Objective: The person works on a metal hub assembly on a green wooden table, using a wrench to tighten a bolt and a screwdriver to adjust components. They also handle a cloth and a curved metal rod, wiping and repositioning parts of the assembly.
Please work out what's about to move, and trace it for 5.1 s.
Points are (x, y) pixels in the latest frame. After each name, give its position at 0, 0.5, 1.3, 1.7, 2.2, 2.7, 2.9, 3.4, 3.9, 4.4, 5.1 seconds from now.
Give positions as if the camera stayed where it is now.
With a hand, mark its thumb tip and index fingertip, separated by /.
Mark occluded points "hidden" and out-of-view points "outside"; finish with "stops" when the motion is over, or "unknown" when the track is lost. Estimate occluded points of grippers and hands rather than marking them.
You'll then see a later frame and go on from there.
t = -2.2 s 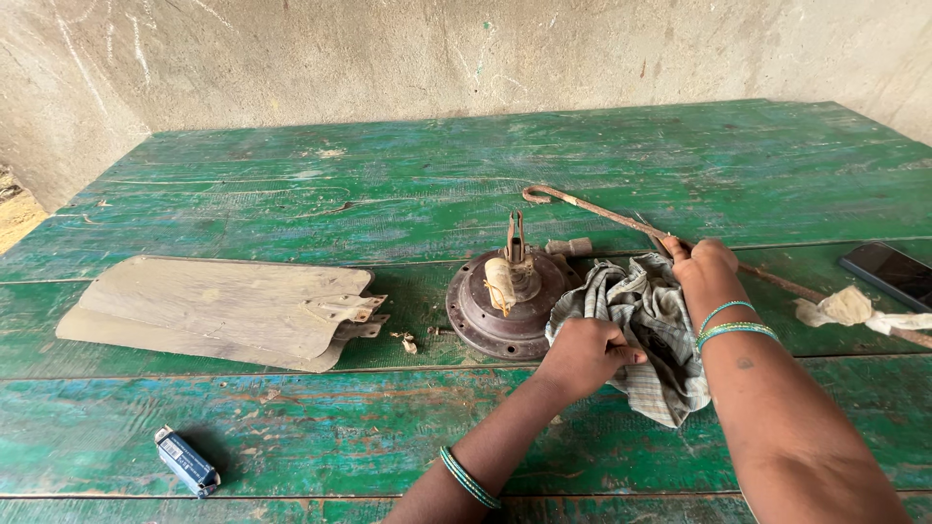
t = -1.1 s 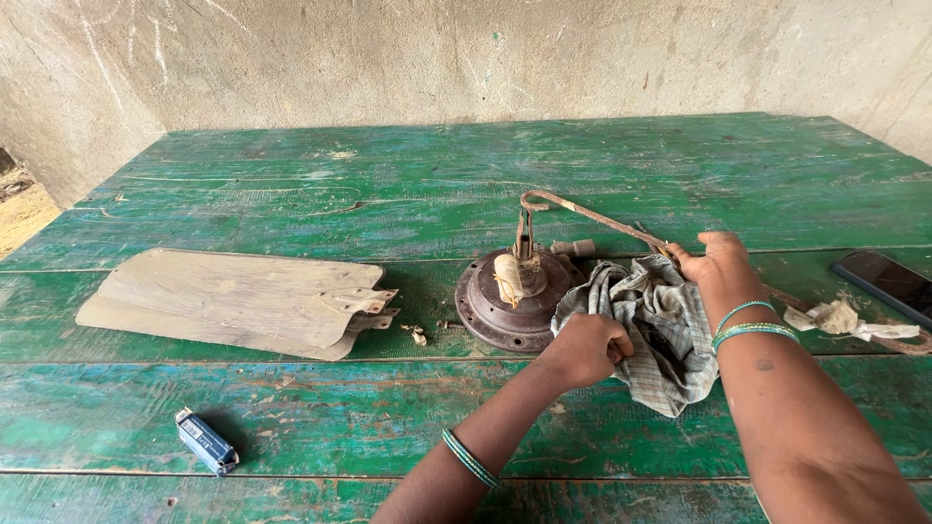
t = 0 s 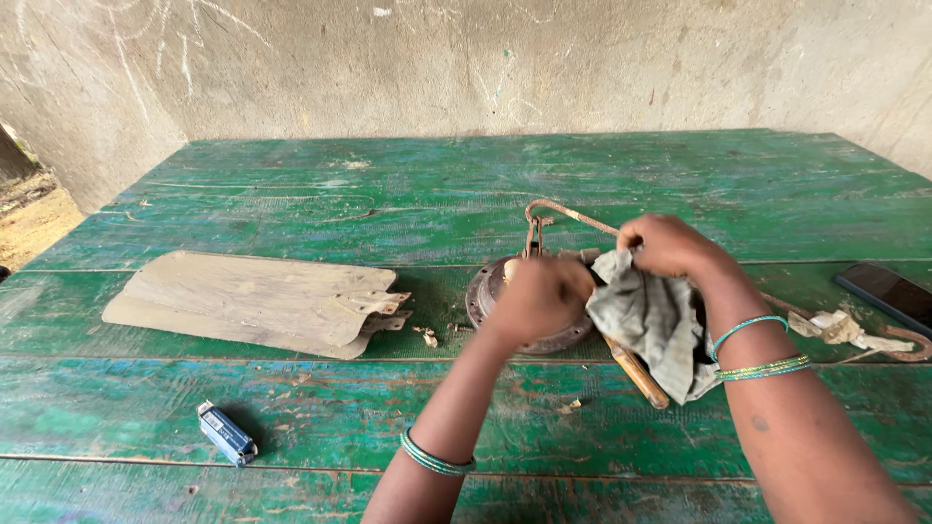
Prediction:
rusty hooked metal rod: (699, 266) (699, 266) (705, 259) (707, 262) (710, 202) (565, 223) (556, 240) (565, 242) (566, 247) stops
grey striped cloth: (648, 320) (634, 299) (699, 271) (683, 289) (666, 325) stops
knotted whitish rag strip: (834, 327) (834, 327) (835, 312) (843, 316) (852, 267) (762, 256) (746, 280) (746, 282) (739, 277) (738, 264) (732, 273)
left hand: (571, 296)/(582, 293) (529, 243)/(529, 229) (662, 336)/(661, 287) (659, 373)/(653, 341) (668, 365)/(659, 327) (419, 170)/(432, 178) (418, 203)/(436, 192) (419, 215)/(423, 217) (406, 220)/(416, 226) (393, 235)/(402, 242) (403, 231)/(413, 232)
right hand: (641, 261)/(625, 254) (568, 251)/(552, 233) (663, 239)/(661, 237) (721, 279)/(727, 275) (720, 211)/(731, 216) (638, 239)/(644, 227) (630, 253)/(635, 241) (624, 258)/(628, 243) (623, 257)/(625, 242) (624, 261)/(615, 244) (626, 266)/(616, 249)

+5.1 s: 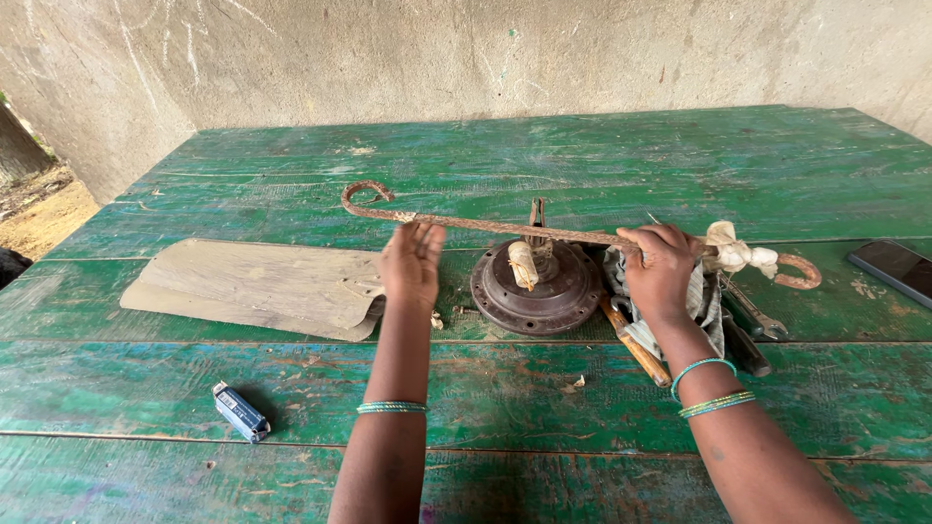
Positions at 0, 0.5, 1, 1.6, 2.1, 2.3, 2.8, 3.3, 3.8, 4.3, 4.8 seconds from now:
rusty hooked metal rod: (571, 234) (511, 227) (485, 218) (505, 216) (503, 203) (490, 193) (489, 199) (508, 178) (543, 168) (525, 198) (538, 220)
knotted whitish rag strip: (731, 253) (692, 242) (638, 242) (647, 193) (667, 203) (662, 200) (655, 231) (564, 214) (581, 197) (552, 205) (547, 223)
left hand: (408, 220)/(417, 221) (483, 220)/(464, 216) (447, 211)/(428, 205) (444, 218)/(428, 217) (446, 201)/(428, 183) (442, 180)/(435, 168) (449, 179)/(452, 183) (534, 181)/(523, 175) (595, 221)/(551, 213) (532, 208)/(533, 181) (540, 225)/(532, 219)
right hand: (631, 251)/(620, 234) (577, 253)/(588, 217) (660, 223)/(664, 217) (642, 205)/(647, 193) (745, 185)/(735, 208) (742, 183)/(724, 208) (673, 260)/(667, 250) (566, 243)/(579, 216) (585, 219)/(608, 197) (561, 226)/(566, 208) (559, 235)/(564, 217)

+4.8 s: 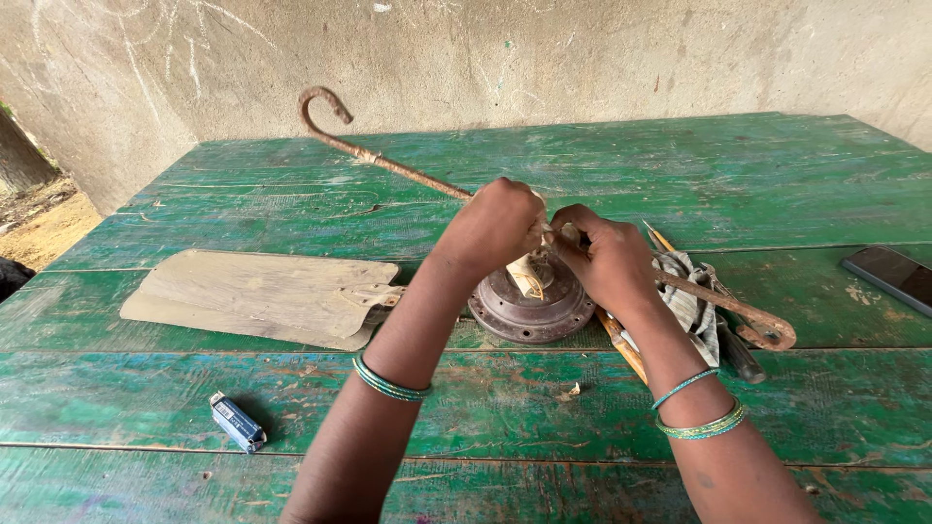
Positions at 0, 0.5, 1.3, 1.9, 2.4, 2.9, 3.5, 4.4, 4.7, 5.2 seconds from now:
rusty hooked metal rod: (532, 223) (531, 232) (535, 231) (507, 252) (479, 252) (503, 222) (523, 233) (511, 202) (507, 206) (493, 211)
knotted whitish rag strip: (540, 226) (534, 239) (535, 226) (543, 262) (525, 246) (508, 216) (522, 209) (503, 199) (511, 207) (519, 225)
left hand: (534, 227)/(526, 222) (521, 228)/(515, 226) (525, 237)/(529, 217) (560, 250)/(555, 240) (531, 262)/(527, 241) (475, 241)/(470, 191) (498, 194)/(515, 214) (484, 201)/(473, 197) (488, 212)/(473, 204) (498, 213)/(494, 196)
right hand: (552, 237)/(557, 219) (548, 250)/(551, 233) (552, 245)/(553, 225) (555, 266)/(575, 223) (539, 265)/(557, 260) (578, 244)/(597, 237) (583, 249)/(602, 245) (575, 235)/(589, 239) (572, 247)/(581, 253) (554, 260)/(549, 231)

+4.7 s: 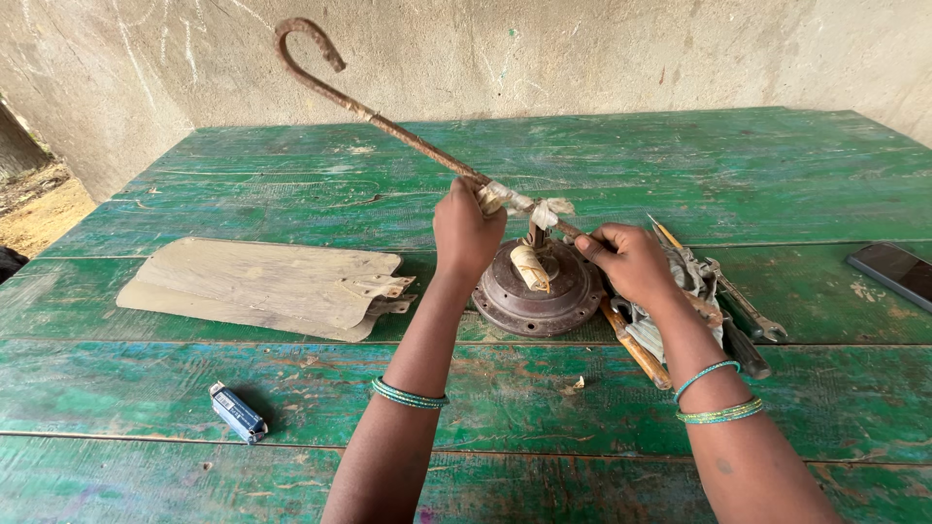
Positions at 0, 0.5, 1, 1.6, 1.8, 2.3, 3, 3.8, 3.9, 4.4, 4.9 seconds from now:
rusty hooked metal rod: (513, 199) (498, 204) (496, 184) (502, 187) (501, 191) (497, 181) (506, 203) (527, 202) (529, 201) (515, 226) (523, 244)
knotted whitish rag strip: (517, 201) (525, 219) (521, 227) (516, 238) (522, 246) (491, 209) (522, 234) (534, 239) (540, 240) (523, 245) (535, 265)
left hand: (493, 206)/(478, 197) (504, 207)/(500, 189) (513, 224)/(497, 215) (527, 256)/(525, 234) (527, 262)/(524, 239) (506, 196)/(474, 183) (475, 164)/(492, 157) (509, 157)/(516, 172) (511, 159)/(517, 173) (480, 178)/(487, 193) (535, 232)/(517, 225)
right hand: (578, 242)/(588, 248) (561, 255)/(555, 225) (423, 168)/(458, 172) (430, 173)/(464, 169) (432, 177)/(466, 172) (443, 164)/(460, 177) (559, 257)/(547, 227) (572, 227)/(569, 226) (582, 219)/(580, 222) (546, 271)/(559, 265) (541, 260)/(551, 253)

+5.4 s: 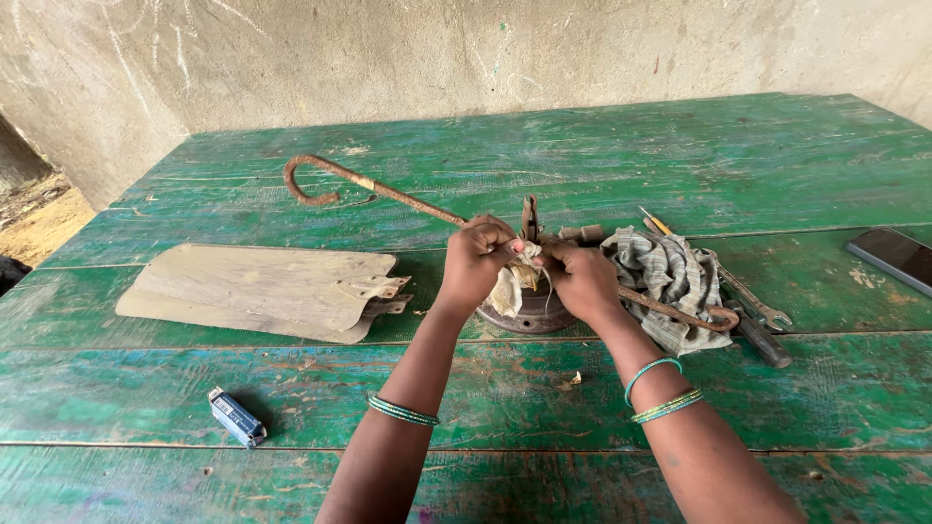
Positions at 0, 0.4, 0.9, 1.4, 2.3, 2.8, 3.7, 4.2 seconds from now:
rusty hooked metal rod: (517, 247) (517, 249) (517, 250) (515, 249) (517, 237) (534, 189) (752, 273) (757, 275)
knotted whitish rag strip: (518, 266) (518, 268) (530, 256) (519, 250) (528, 246) (519, 198) (711, 234) (712, 236)
left hand: (522, 246)/(512, 250) (519, 260)/(515, 261) (527, 267)/(509, 260) (510, 262)/(503, 257) (514, 248)/(513, 246) (480, 250)/(471, 253) (479, 267)/(467, 268) (475, 265)/(466, 267)
right hand: (535, 260)/(540, 253) (535, 262)/(538, 257) (535, 262)/(539, 255) (532, 261)/(535, 252) (535, 252)/(542, 244) (548, 211)/(553, 205) (730, 248)/(745, 242) (746, 256)/(758, 254)

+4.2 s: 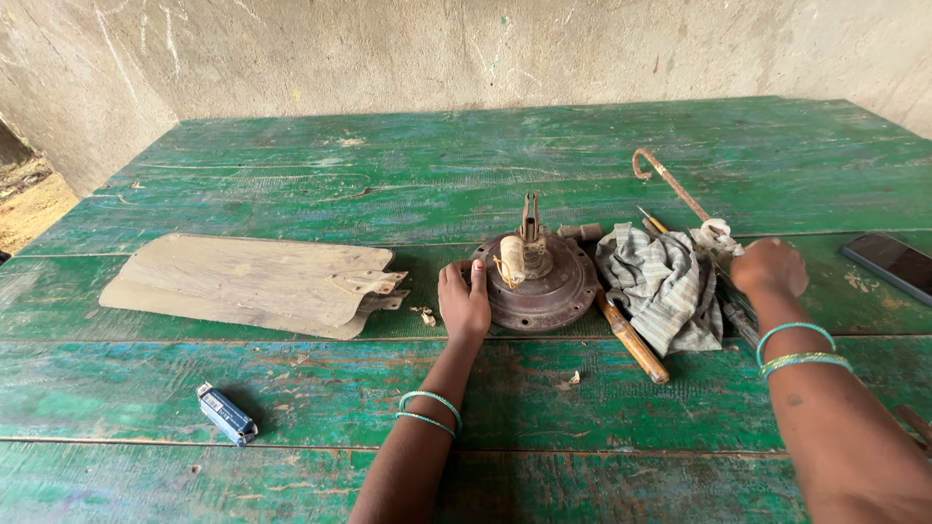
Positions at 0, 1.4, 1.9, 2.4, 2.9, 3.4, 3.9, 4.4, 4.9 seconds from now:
small metal bolt: hidden hidden (450, 300) (446, 281) (496, 230) (518, 202) (511, 209) (521, 208) (525, 208)
thin metal pin: hidden (541, 205) (561, 235) (562, 236) (577, 211) (576, 218) (560, 210) (552, 207) (540, 206)
left hand: (478, 263)/(468, 264) (456, 304)/(459, 284) (454, 303)/(453, 300) (443, 283)/(449, 284) (492, 223)/(501, 238) (525, 191)/(529, 197) (509, 201)/(507, 212) (520, 211)/(519, 196) (527, 211)/(523, 201)
right hand: (746, 258)/(758, 256) (548, 208)/(543, 199) (566, 250)/(562, 241) (571, 255)/(565, 243) (579, 216)/(567, 207) (594, 192)/(584, 199) (564, 217)/(560, 197) (556, 208)/(555, 196) (544, 208)/(545, 197)

